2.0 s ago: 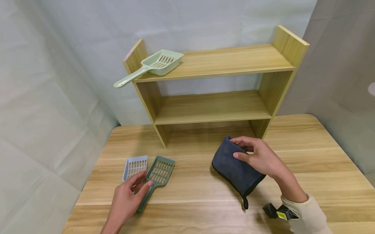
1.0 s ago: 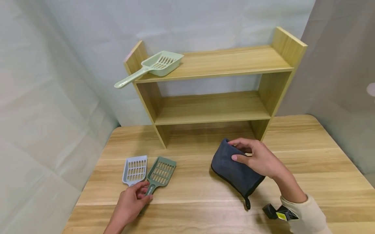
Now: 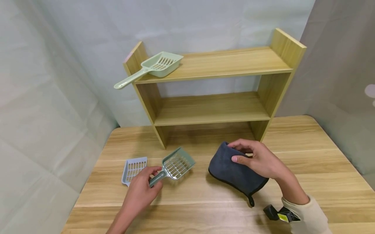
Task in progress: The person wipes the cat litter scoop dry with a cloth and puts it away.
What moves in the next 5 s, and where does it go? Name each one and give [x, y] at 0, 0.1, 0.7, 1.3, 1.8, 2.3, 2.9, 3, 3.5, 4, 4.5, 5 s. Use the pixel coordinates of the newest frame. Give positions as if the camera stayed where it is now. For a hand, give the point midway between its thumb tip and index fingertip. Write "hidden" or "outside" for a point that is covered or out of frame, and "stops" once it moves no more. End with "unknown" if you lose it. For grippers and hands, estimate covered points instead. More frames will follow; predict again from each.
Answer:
dark green litter scoop: [172, 168] [175, 167] [190, 158] [206, 162] [208, 167] [211, 169] [211, 169] [211, 169] [207, 164] [205, 166] [205, 163] [205, 162]
folded navy and yellow cloth: [236, 171] [236, 170] [237, 176] [239, 174] [242, 177] [237, 178] [235, 177] [236, 177] [236, 176] [228, 180] stops
left hand: [154, 176] [159, 173] [176, 163] [191, 167] [192, 170] [198, 172] [199, 172] [198, 172] [192, 168] [196, 170] [193, 169] [191, 168]
right hand: [223, 153] [224, 152] [226, 153] [229, 149] [226, 154] [217, 160] [217, 159] [218, 158] [222, 154] [211, 160] [214, 159] [214, 159]

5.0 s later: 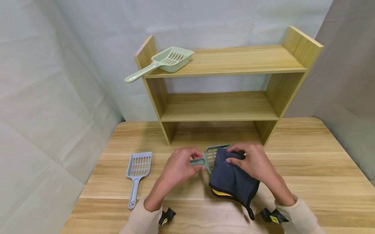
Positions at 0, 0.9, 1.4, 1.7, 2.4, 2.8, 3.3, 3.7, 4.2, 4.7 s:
dark green litter scoop: [211, 160] [209, 159] [211, 162] [211, 161] [199, 152] [194, 148] [200, 150] [204, 152] stops
folded navy and yellow cloth: [234, 176] [235, 176] [231, 180] [233, 178] [243, 167] [244, 162] [243, 160] [240, 164] [238, 167] [231, 171]
left hand: [196, 165] [196, 163] [200, 166] [197, 165] [185, 157] [179, 154] [183, 155] [187, 157] [189, 156] [191, 157]
right hand: [221, 157] [222, 158] [215, 164] [219, 161] [233, 149] [236, 143] [236, 141] [232, 141] [228, 142] [224, 144]

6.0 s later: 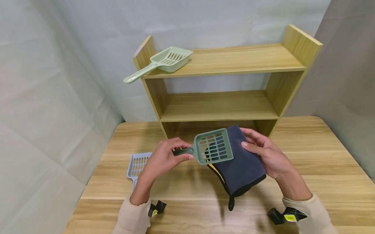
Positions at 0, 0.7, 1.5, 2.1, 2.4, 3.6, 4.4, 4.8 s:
dark green litter scoop: [203, 149] [205, 148] [205, 147] [203, 146] [202, 144] [201, 145] [205, 160] [207, 168]
left hand: [187, 154] [188, 154] [189, 153] [188, 151] [186, 150] [185, 151] [187, 162] [190, 169]
right hand: [232, 138] [226, 142] [227, 142] [229, 142] [232, 140] [232, 141] [232, 138] [226, 147]

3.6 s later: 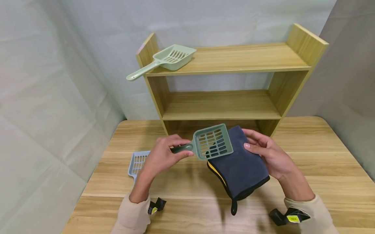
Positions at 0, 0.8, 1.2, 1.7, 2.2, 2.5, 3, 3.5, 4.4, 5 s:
dark green litter scoop: [203, 144] [207, 159] [208, 167] [211, 173] [205, 169] [210, 171] [206, 168] [202, 161] [195, 139] [203, 137]
folded navy and yellow cloth: [240, 163] [241, 157] [242, 166] [245, 172] [242, 170] [244, 170] [243, 168] [243, 168] [232, 172] [224, 173]
left hand: [187, 150] [189, 161] [191, 168] [194, 174] [189, 170] [193, 171] [189, 167] [185, 161] [179, 144] [186, 143]
right hand: [234, 140] [234, 138] [228, 146] [226, 154] [229, 150] [227, 151] [230, 148] [232, 145] [228, 148] [223, 151]

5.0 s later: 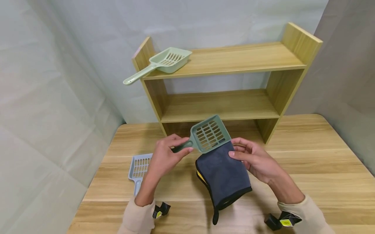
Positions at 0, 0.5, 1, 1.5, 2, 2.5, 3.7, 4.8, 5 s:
dark green litter scoop: [202, 138] [204, 136] [200, 137] [201, 137] [204, 136] [197, 136] [199, 135] [187, 117] [185, 112]
folded navy and yellow cloth: [223, 174] [220, 174] [228, 170] [222, 173] [215, 178] [221, 168] [211, 181] [221, 176] [222, 176]
left hand: [185, 145] [188, 145] [183, 144] [184, 144] [187, 143] [181, 143] [184, 143] [166, 129] [163, 123]
right hand: [222, 151] [220, 152] [226, 148] [222, 150] [216, 155] [223, 146] [209, 159] [222, 158] [223, 159]

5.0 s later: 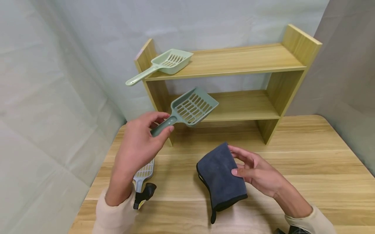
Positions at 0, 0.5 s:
dark green litter scoop: [186, 112] [187, 97]
left hand: [165, 123] [164, 107]

